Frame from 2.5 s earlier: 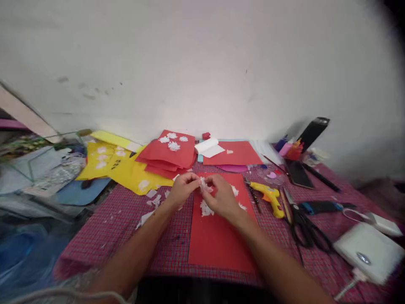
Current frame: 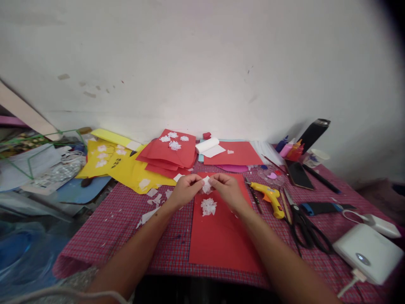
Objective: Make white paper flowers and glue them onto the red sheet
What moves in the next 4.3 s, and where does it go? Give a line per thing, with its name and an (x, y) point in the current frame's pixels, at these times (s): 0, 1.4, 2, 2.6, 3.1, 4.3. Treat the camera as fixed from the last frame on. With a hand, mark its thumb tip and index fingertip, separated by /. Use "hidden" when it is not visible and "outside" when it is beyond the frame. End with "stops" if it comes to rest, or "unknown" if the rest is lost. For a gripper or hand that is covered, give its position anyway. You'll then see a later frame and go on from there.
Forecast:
left hand: (204, 182)/(204, 189) (199, 176)/(200, 173) (199, 177)/(199, 174) (202, 179)/(200, 185) (200, 183)/(207, 182) (203, 184)/(206, 186)
right hand: (211, 179)/(210, 185) (211, 178)/(209, 175) (212, 177)/(212, 184) (213, 179)/(215, 182) (208, 182)/(207, 185) (209, 181)/(207, 187)

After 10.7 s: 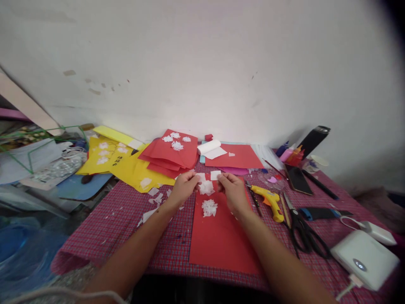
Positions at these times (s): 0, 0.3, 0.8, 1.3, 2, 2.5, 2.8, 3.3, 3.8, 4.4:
small white paper square: (215, 176) (217, 175) (214, 176) (210, 181) (208, 180) (208, 182) (208, 182) (208, 184) (211, 181) (212, 181)
left hand: (200, 176)/(201, 181) (200, 177)/(203, 175) (204, 188)/(207, 179) (206, 184)/(209, 188) (206, 181)/(205, 187) (210, 185)/(211, 183) (208, 184)/(209, 185) (205, 183)/(211, 181) stops
right hand: (220, 176)/(219, 182) (222, 175)/(223, 181) (219, 176)/(219, 182) (216, 177)/(215, 186) (214, 180)/(214, 187) (212, 183)/(214, 187) stops

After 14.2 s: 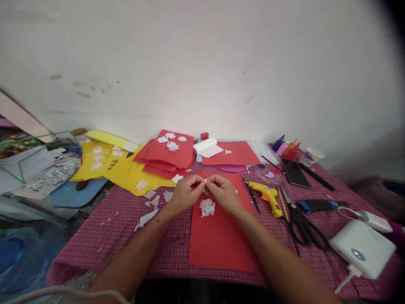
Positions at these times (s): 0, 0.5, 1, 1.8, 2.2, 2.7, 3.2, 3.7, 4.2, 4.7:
left hand: (203, 184)/(205, 187) (202, 183)/(203, 187) (201, 184)/(201, 188) (201, 182)/(200, 187) (199, 179)/(199, 184) (199, 177)/(199, 178) (203, 178)/(202, 185) (199, 175)/(199, 180) (203, 185)/(207, 185) (204, 184)/(206, 186)
right hand: (208, 183)/(210, 189) (207, 184)/(209, 189) (207, 185)/(208, 190) (207, 185)/(207, 189) (210, 180)/(209, 179) (209, 177)/(211, 186) (212, 176)/(209, 187) (211, 178)/(210, 187) (209, 186)/(210, 190) (208, 184)/(212, 190)

